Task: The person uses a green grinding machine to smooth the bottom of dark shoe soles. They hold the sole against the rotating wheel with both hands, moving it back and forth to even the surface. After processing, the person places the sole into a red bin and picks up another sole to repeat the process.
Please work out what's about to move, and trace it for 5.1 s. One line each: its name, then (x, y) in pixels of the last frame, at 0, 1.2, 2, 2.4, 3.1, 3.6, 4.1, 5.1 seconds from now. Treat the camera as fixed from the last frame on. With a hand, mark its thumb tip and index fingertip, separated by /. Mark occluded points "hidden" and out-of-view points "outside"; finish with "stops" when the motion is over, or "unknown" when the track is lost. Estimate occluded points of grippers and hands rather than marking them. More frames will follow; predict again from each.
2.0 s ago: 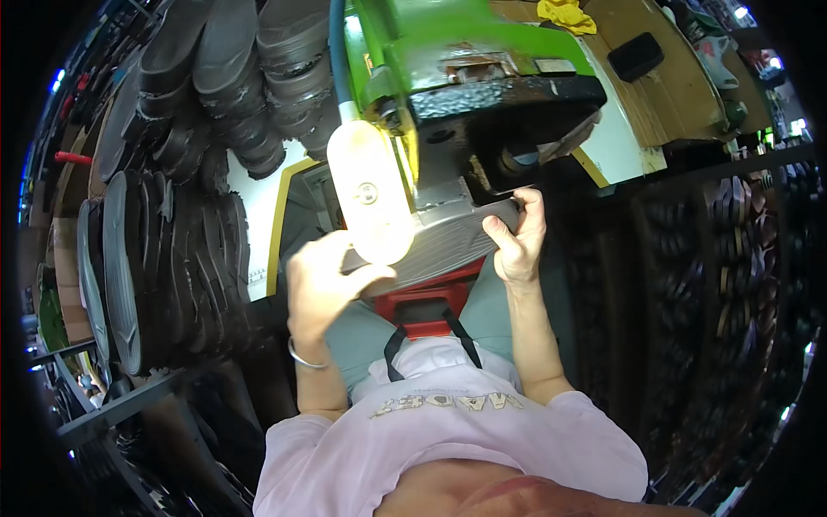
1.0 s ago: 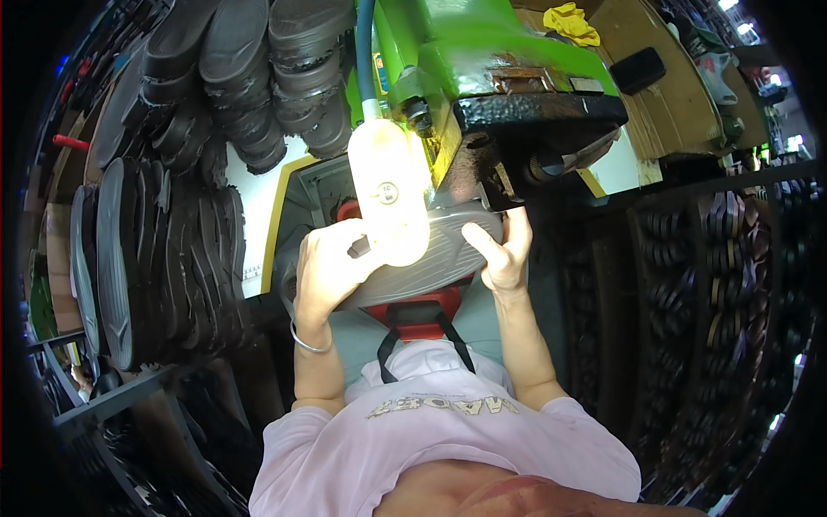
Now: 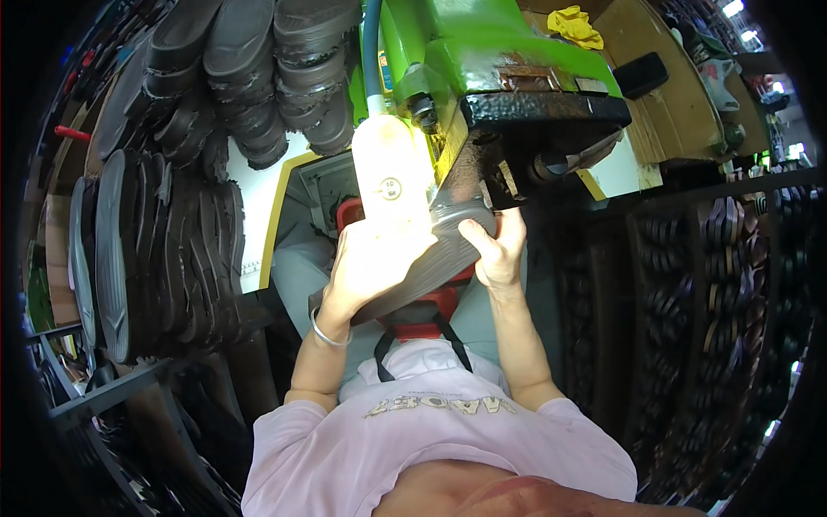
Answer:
dark grey shoe sole: (416, 268) (487, 260) (496, 235) (501, 236) (505, 237) (504, 236) (481, 240) (485, 230)
left hand: (425, 247)/(421, 228) (436, 253)/(429, 226) (441, 243)/(431, 218) (444, 242)/(431, 217) (451, 244)/(432, 212) (451, 243)/(436, 217) (416, 248)/(412, 214) (449, 230)/(429, 205)
right hand: (460, 223)/(480, 198) (539, 290)/(554, 274) (587, 228)/(592, 209) (589, 214)/(593, 196) (598, 202)/(601, 185) (601, 201)/(604, 184) (575, 208)/(581, 188) (574, 212)/(587, 186)

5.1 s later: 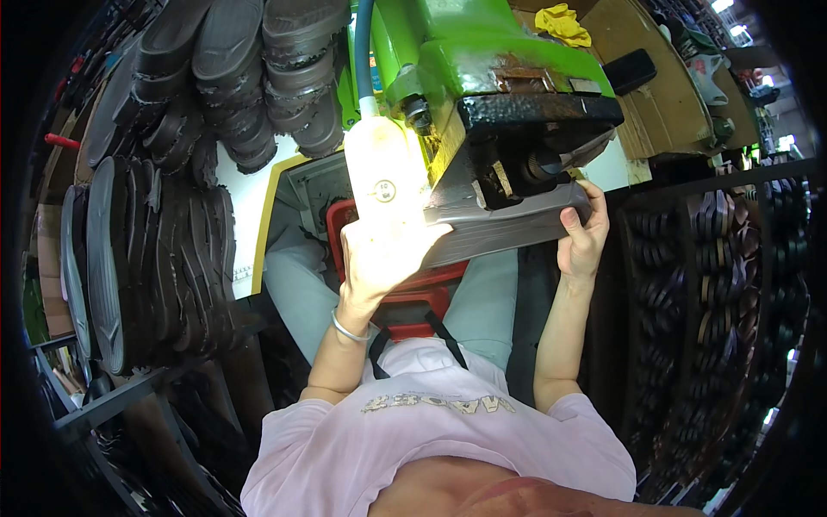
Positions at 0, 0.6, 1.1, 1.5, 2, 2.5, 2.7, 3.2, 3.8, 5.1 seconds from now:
dark grey shoe sole: (476, 229) (458, 236) (451, 238) (441, 239) (435, 247) (418, 256) (409, 259) (432, 248) (427, 251) (408, 256)
left hand: (440, 231)/(419, 206) (430, 246)/(410, 222) (414, 236)/(396, 210) (411, 234)/(401, 212) (418, 234)/(397, 211) (374, 242)/(362, 226) (372, 246)/(358, 229) (405, 227)/(398, 213) (397, 246)/(380, 226) (389, 263)/(373, 238)
right hand: (564, 209)/(577, 182) (537, 214)/(551, 184) (528, 202)/(540, 176) (512, 208)/(525, 180) (511, 194)/(519, 172) (482, 217)/(491, 192) (472, 225)/(482, 197) (520, 197)/(523, 178) (503, 217)/(510, 192) (457, 240)/(468, 209)

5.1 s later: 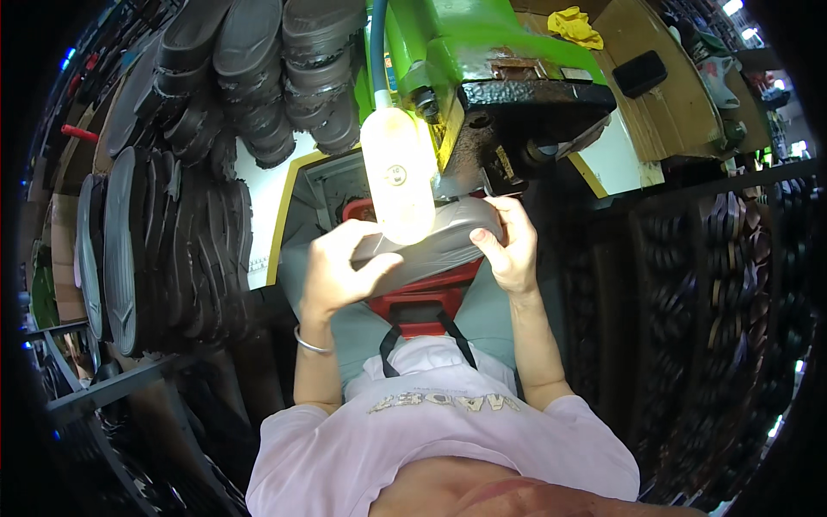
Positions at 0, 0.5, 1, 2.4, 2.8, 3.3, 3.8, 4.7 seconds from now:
dark grey shoe sole: (421, 249) (429, 247) (428, 241) (411, 249) (427, 239) (433, 241) (430, 233) (438, 235)
left hand: (403, 256)/(388, 232) (436, 237)/(424, 212) (426, 235)/(415, 211) (402, 261)/(413, 234) (439, 239)/(432, 209) (433, 235)/(427, 217) (447, 246)/(428, 222) (437, 248)/(411, 229)
right hand: (469, 235)/(481, 206) (470, 236)/(482, 206) (455, 241)/(467, 210) (502, 232)/(488, 208) (472, 250)/(479, 224) (462, 251)/(474, 226) (470, 237)/(474, 209) (462, 243)/(470, 209)

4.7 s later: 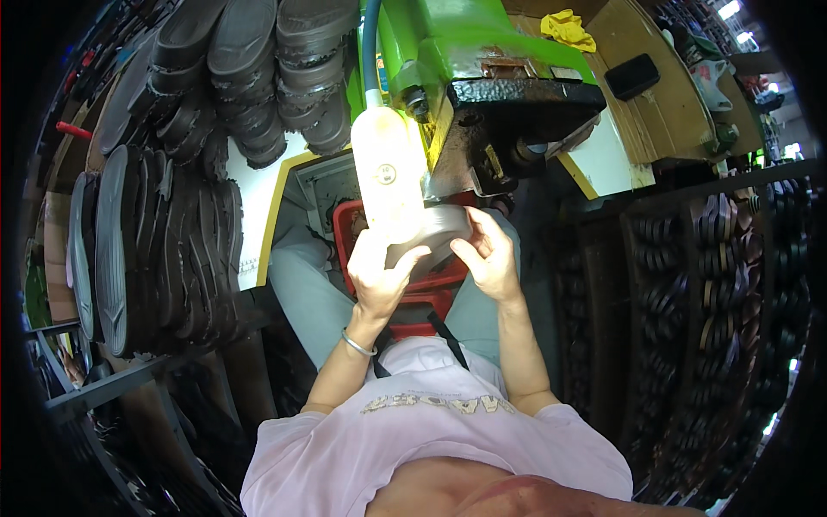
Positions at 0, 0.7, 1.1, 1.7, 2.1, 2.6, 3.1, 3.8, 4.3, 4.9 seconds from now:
dark grey shoe sole: (428, 235) (590, 209) (492, 240) (452, 234) (448, 236) (448, 242) (459, 252) (579, 75) (566, 76) (566, 76)
dark grey shoe sole: (187, 23) (187, 23) (187, 23) (187, 23) (187, 23) (187, 23) (187, 23) (187, 23) (204, 21) (190, 219)
left hand: (427, 248)/(401, 229) (467, 303)/(474, 289) (449, 263)/(460, 232) (415, 260)/(424, 233) (419, 253)/(415, 230) (431, 235)/(419, 219) (419, 258)/(411, 245) (373, 231)/(370, 223) (196, 25)/(149, 43) (115, 283)/(79, 317)
right hand: (453, 243)/(460, 209) (557, 224)/(582, 211) (502, 272)/(501, 252) (486, 259)/(492, 237) (466, 246)/(487, 225) (469, 240)/(486, 219) (452, 256)/(466, 222) (574, 104)/(583, 106) (575, 133)/(582, 139) (456, 233)/(457, 207)

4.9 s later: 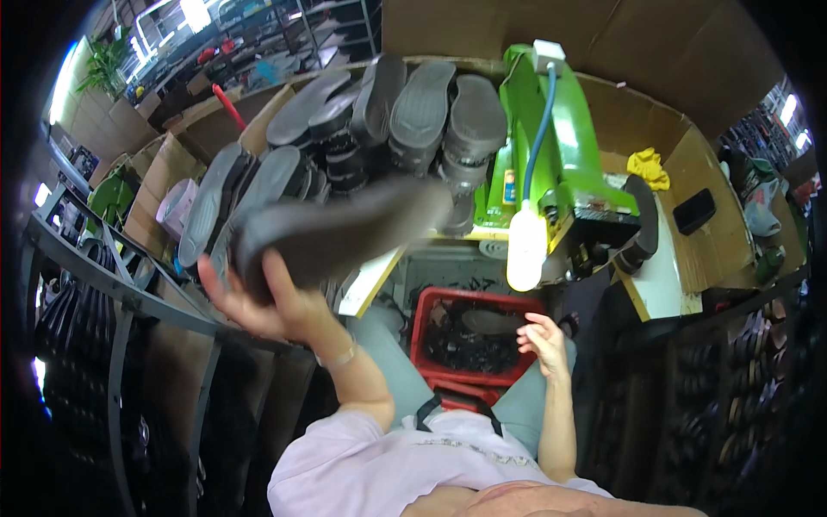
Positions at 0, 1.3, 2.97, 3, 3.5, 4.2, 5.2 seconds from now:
dark grey shoe sole: (333, 235) (551, 357) (545, 324) (545, 324) (528, 325) (516, 324) (499, 328)
left hand: (294, 235)/(227, 235) (522, 335)/(518, 312) (491, 321)/(491, 292) (488, 321)/(488, 291) (472, 320)/(470, 288) (460, 311)/(458, 286) (516, 317)/(512, 297)
right hand: (530, 330)/(534, 310) (590, 384)/(602, 371) (628, 292)/(633, 282) (626, 293)/(631, 283) (612, 304)/(621, 298) (597, 307)/(608, 300) (571, 305)/(587, 295)

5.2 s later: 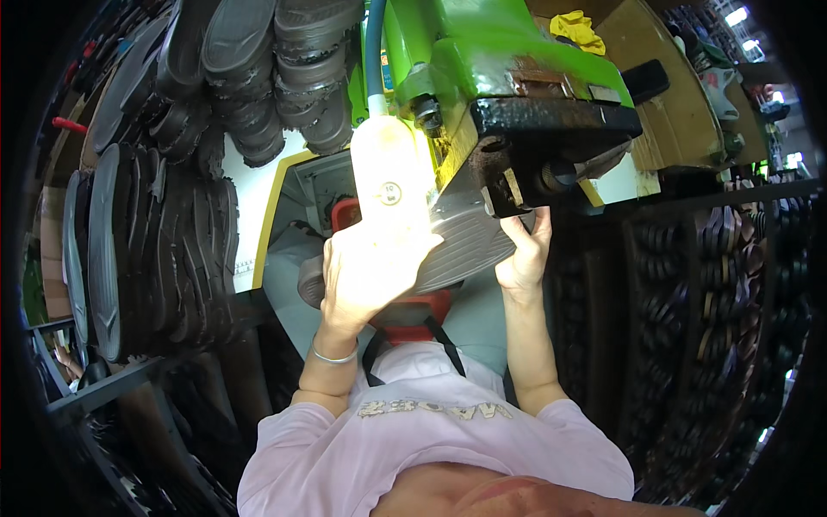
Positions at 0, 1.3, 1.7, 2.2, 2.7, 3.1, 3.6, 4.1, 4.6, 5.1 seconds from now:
dark grey shoe sole: (416, 256) (414, 261) (416, 273) (428, 264) (426, 273) (459, 278) (501, 254) (497, 259) (504, 247) (513, 244)
left hand: (431, 248)/(416, 226) (413, 248)/(402, 230) (410, 257)/(398, 240) (439, 246)/(430, 222) (442, 242)/(433, 227) (428, 254)/(421, 241) (447, 243)/(441, 223) (449, 239)/(444, 222) (434, 255)/(423, 225) (449, 237)/(438, 220)
right hand: (503, 213)/(523, 195) (463, 226)/(486, 200) (435, 235)/(453, 204) (471, 223)/(488, 203) (463, 236)/(479, 209) (460, 335)/(462, 309) (563, 272)/(579, 252) (538, 298)/(540, 277) (588, 255)/(588, 236) (608, 237)/(604, 217)

